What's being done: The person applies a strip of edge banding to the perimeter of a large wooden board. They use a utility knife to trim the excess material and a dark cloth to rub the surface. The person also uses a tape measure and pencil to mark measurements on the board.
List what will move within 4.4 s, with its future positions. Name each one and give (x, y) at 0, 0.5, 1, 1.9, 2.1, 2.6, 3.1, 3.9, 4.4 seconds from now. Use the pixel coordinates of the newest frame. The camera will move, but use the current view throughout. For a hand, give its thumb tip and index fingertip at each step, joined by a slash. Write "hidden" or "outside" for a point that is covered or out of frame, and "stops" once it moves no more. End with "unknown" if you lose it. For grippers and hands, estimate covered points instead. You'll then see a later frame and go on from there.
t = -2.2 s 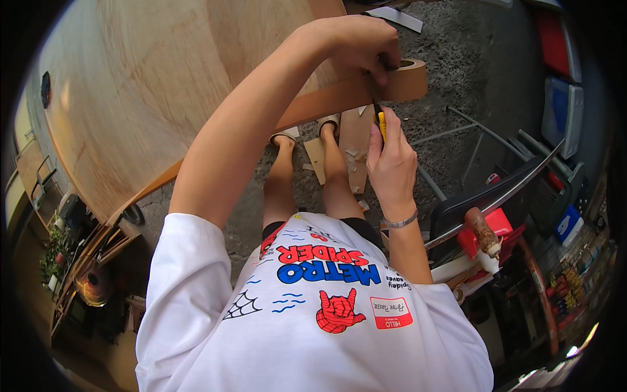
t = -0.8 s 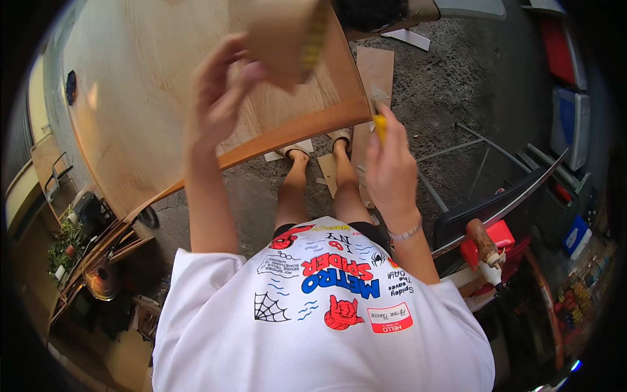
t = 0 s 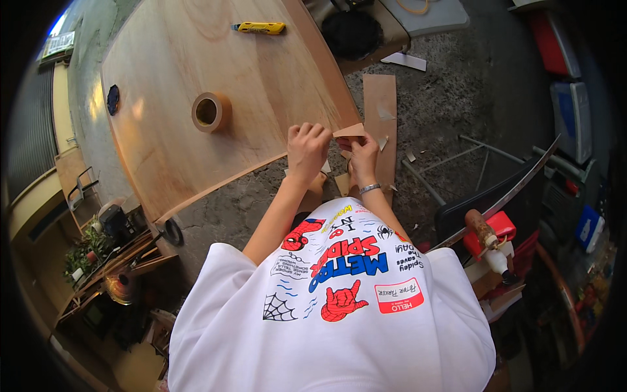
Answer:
long strip of brown edge banding: (257, 166) (252, 172) (241, 175) (193, 199) (191, 204) (164, 216) (149, 224) stops
left hand: (328, 141)/(329, 135) (313, 154)/(310, 138) (221, 221)/(214, 218) (173, 220)/(176, 213) (174, 224)/(172, 219) (177, 228)/(166, 224) (162, 221)/(158, 221) (156, 219)/(154, 218) (156, 219)/(155, 217)
right hand: (351, 130)/(347, 132) (361, 122)/(357, 128) (376, 115)/(371, 117) (228, 199)/(232, 199) (209, 208)/(211, 204) (177, 220)/(166, 219) (161, 220)/(159, 218) (163, 216)/(166, 216) (162, 215)/(166, 216)

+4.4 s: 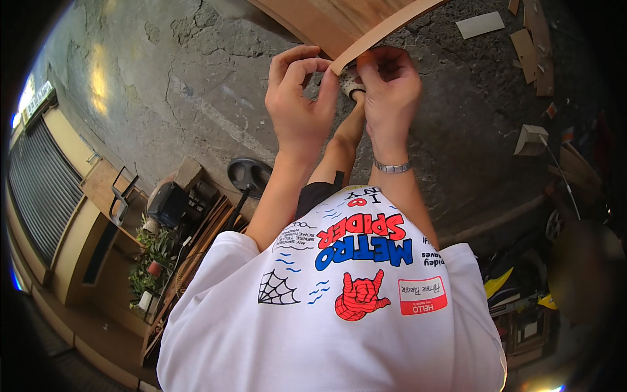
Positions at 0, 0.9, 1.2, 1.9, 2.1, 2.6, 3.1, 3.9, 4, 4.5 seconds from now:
long strip of brown edge banding: (387, 26) (390, 24) (404, 24) (416, 5) outside outside hidden hidden hidden hidden
left hand: (333, 70)/(328, 64) (328, 71)/(323, 60) (360, 68)/(338, 33) (340, 47)/(331, 45) (335, 46)/(327, 47) (367, 33)/(344, 14) unknown
right hand: (356, 52)/(365, 56) (328, 68)/(343, 69) (381, 32)/(393, 32) (345, 51)/(364, 51) (394, 14)/(407, 18) outside unknown

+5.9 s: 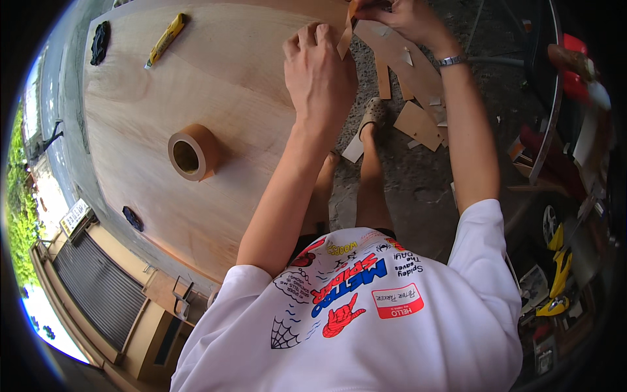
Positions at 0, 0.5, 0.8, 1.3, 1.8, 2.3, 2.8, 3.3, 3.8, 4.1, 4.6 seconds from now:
long strip of brown edge banding: (345, 41) (363, 13) (364, 6) (362, 1) outside (357, 15) (312, 105) (271, 211) (257, 258) (250, 273) (247, 278)
left hand: (343, 55)/(332, 35) (335, 43)/(326, 39) (337, 40)/(327, 35) (339, 42)/(330, 38) (345, 26)/(340, 18) (329, 60)/(325, 41) (297, 157)/(292, 139) (266, 250)/(254, 240) (254, 290)/(248, 289) (249, 291)/(246, 291) (245, 289)/(243, 288)
right hand: (359, 13)/(357, 9) (355, 14)/(360, 11) (356, 14)/(358, 10) (362, 11)/(363, 9) (369, 7)/(371, 4) (345, 29)/(355, 33) (349, 29)/(356, 32) (302, 157)/(307, 152) (275, 229)/(278, 227) (261, 255)/(264, 253) (254, 283)/(259, 280)

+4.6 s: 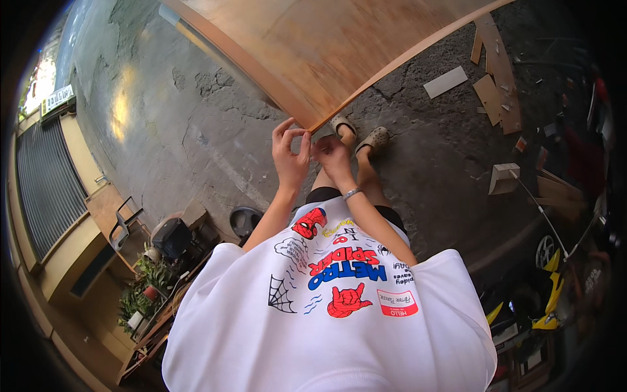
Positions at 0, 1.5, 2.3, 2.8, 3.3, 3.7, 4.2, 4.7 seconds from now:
dark blue cloth: outside outside outside outside outside outside (524, 30) outside
long strip of brown edge banding: (416, 48) (479, 11) outside (465, 2) (465, 2) (465, 2) (448, 29) (440, 51)
left hand: (305, 132)/(302, 130) (279, 146)/(280, 149) (283, 150)/(285, 153) (239, 36)/(228, 38) outside outside (459, 19)/(452, 12) (452, 12)/(448, 10)
right hand: (315, 139)/(320, 142) outside/(511, 4) unknown

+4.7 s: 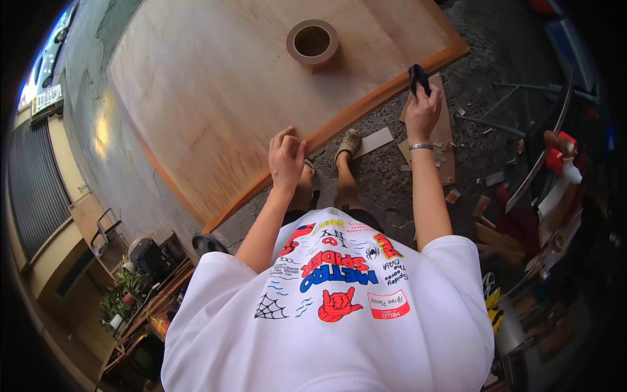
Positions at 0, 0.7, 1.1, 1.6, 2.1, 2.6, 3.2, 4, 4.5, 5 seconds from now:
dark blue cloth: (418, 79) (362, 110) (392, 94) (373, 107) (354, 116) (302, 154) (251, 201) (240, 215) (269, 179) (282, 171)
left hand: (301, 142)/(296, 141) (323, 177)/(304, 151) (298, 192)/(286, 170) (291, 193)/(279, 174) (281, 198)/(267, 179) (236, 219)/(217, 215) (213, 224)/(212, 225) (209, 225)/(210, 225) (213, 221)/(214, 223) (216, 221)/(216, 222)
right hand: (407, 100)/(407, 87) (359, 126)/(363, 122) (382, 117)/(377, 102) (365, 129)/(358, 114) (357, 134)/(346, 119) (312, 167)/(300, 154) (260, 212)/(249, 203) (248, 224)/(238, 217) (272, 195)/(262, 183) (278, 190)/(271, 180)

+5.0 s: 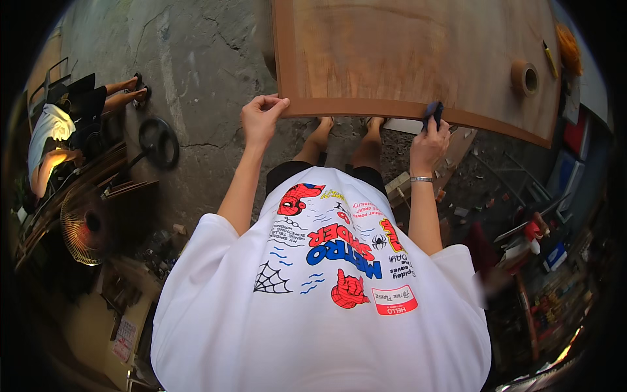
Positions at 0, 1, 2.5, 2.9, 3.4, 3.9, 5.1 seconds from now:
dark blue cloth: (432, 115) (340, 105) (539, 141) (540, 143) (527, 138) (539, 116) (539, 116)
left hand: (284, 100)/(280, 102) (275, 98)/(265, 92) (488, 147)/(507, 131) (490, 146)/(506, 132) (489, 147)/(507, 133) (491, 150)/(511, 134) (481, 147)/(498, 129)
right hand: (413, 125)/(416, 112) (350, 119)/(351, 107) (530, 149)/(533, 141) (531, 149)/(534, 142) (523, 143)/(528, 135) (543, 146)/(542, 151) (555, 126)/(554, 130)

